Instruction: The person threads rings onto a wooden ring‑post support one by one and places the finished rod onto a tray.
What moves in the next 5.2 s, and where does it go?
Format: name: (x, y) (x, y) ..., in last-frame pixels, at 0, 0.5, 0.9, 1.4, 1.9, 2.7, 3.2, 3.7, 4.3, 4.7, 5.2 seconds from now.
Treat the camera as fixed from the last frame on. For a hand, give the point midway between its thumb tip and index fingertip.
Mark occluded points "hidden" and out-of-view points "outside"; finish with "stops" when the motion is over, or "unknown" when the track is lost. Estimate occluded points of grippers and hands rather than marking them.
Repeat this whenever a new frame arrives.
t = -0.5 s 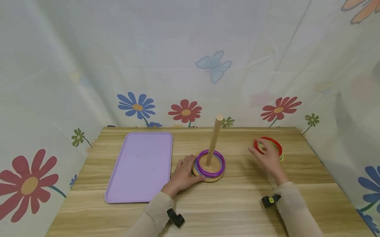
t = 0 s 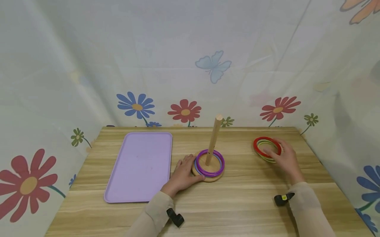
red plastic ring: (268, 147) (268, 146) (267, 146) (267, 146) (267, 146) (270, 146) (271, 146) (271, 146) (271, 145) (269, 142) (269, 135)
right hand: (263, 143) (262, 145) (263, 145) (264, 146) (264, 146) (267, 145) (268, 145) (268, 145) (268, 144) (266, 141) (264, 135)

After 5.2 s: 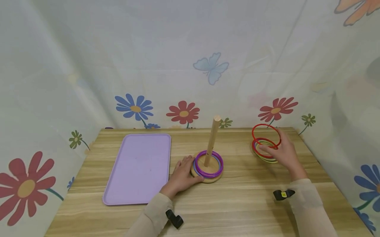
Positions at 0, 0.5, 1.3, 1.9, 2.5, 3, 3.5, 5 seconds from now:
red plastic ring: (267, 136) (264, 131) (263, 124) (259, 122) (250, 115) (240, 113) (227, 116) (214, 137)
right hand: (262, 135) (260, 131) (259, 125) (256, 124) (248, 118) (238, 116) (226, 119) (212, 138)

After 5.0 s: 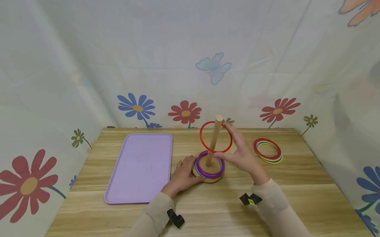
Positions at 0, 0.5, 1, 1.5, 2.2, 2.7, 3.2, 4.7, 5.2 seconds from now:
red plastic ring: (216, 137) (214, 145) (213, 150) (213, 154) (212, 158) (212, 160) (211, 161) stops
right hand: (214, 138) (212, 146) (211, 150) (211, 153) (211, 157) (210, 160) (209, 160) (228, 149) (262, 140)

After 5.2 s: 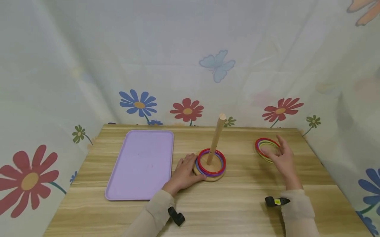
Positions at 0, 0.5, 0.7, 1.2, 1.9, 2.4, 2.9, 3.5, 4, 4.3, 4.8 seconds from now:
red plastic ring: (269, 148) (269, 148) (269, 148) (269, 148) (269, 148) (270, 148) (273, 149) (274, 148) (275, 146) (275, 144) (274, 141)
right hand: (264, 140) (274, 141) (271, 142) (264, 145) (263, 146) (264, 146) (268, 147) (269, 145) (271, 145) (271, 143) (269, 140)

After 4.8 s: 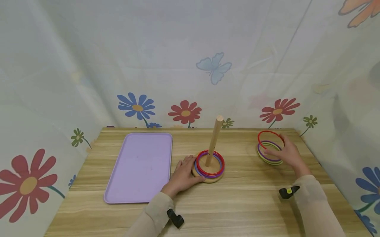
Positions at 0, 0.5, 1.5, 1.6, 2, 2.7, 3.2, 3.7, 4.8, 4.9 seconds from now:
red plastic ring: (271, 142) (269, 137) (265, 128) (264, 127) (263, 122) (260, 115) (258, 109) (251, 108) (229, 116) (228, 118)
right hand: (267, 140) (263, 137) (260, 128) (260, 127) (258, 123) (257, 117) (254, 111) (247, 110) (227, 117) (225, 118)

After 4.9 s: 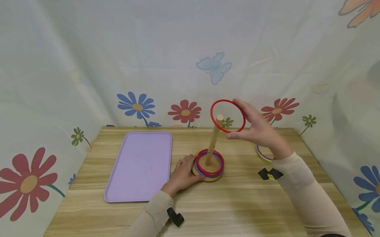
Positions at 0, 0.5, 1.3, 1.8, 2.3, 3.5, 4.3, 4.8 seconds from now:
red plastic ring: (228, 117) (223, 125) (217, 137) (214, 144) (213, 150) (211, 159) stops
right hand: (225, 118) (220, 126) (214, 137) (210, 143) (209, 148) (207, 158) stops

